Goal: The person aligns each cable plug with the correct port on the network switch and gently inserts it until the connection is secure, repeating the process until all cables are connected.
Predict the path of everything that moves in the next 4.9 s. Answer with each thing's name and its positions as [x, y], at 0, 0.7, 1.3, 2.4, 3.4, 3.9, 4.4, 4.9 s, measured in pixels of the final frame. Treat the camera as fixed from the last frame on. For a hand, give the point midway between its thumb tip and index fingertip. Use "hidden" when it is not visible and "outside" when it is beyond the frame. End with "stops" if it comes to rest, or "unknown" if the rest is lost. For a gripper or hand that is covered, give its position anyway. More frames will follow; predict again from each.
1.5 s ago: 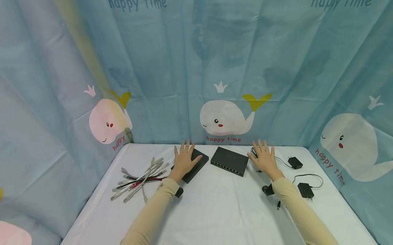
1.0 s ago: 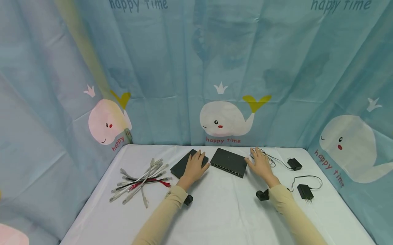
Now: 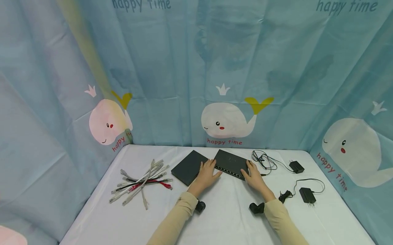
black network switch: [232, 164] [231, 165] [230, 168] [226, 175] stops
left hand: [215, 167] [217, 169] [216, 173] [211, 183] [220, 182] [222, 179] stops
right hand: [242, 166] [241, 167] [241, 169] [236, 173] [237, 174] [254, 175] [263, 180] [258, 178]

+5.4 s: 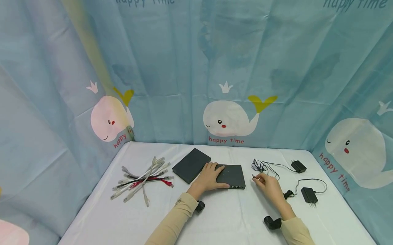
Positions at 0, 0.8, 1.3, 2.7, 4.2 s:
black power adapter with cord: [269, 167] [267, 179] [267, 180] [266, 181] [270, 188]
right hand: [252, 181] [243, 196] [241, 196] [239, 192] [233, 170]

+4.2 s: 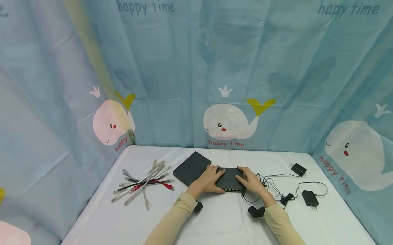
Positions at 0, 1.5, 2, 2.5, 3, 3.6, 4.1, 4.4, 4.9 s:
left hand: [222, 182] [220, 187] [219, 186] [217, 185] [205, 179] [177, 166] [155, 164] [149, 165] [149, 166]
right hand: [234, 173] [240, 184] [240, 187] [239, 187] [232, 189] stops

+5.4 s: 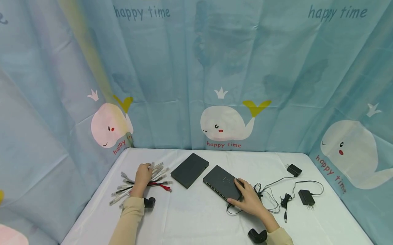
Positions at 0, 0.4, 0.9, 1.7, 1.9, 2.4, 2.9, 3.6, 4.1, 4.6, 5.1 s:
gray ethernet cable: [140, 184] [140, 185] [138, 193] [156, 198] [162, 201] [175, 205] [185, 209] [195, 212] [197, 213] stops
left hand: [145, 168] [146, 168] [153, 173] [172, 184] [178, 187] [193, 196] [205, 202] [216, 206] [219, 206] stops

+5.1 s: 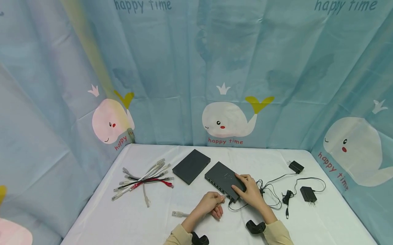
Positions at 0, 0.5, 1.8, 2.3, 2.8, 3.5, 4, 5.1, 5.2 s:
left hand: [221, 203] [223, 200] [209, 198] [187, 189] [172, 182] [159, 174] [158, 175] [159, 171] [160, 170]

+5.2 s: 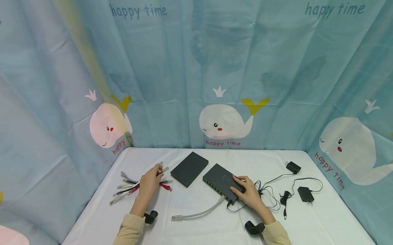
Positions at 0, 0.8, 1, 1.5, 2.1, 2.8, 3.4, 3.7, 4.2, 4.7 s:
black ethernet cable: [141, 184] [157, 195] [162, 196] [174, 199] [182, 205] [191, 207] [192, 208] stops
left hand: [158, 173] [174, 181] [179, 183] [192, 187] [202, 192] [211, 196] [213, 196] stops

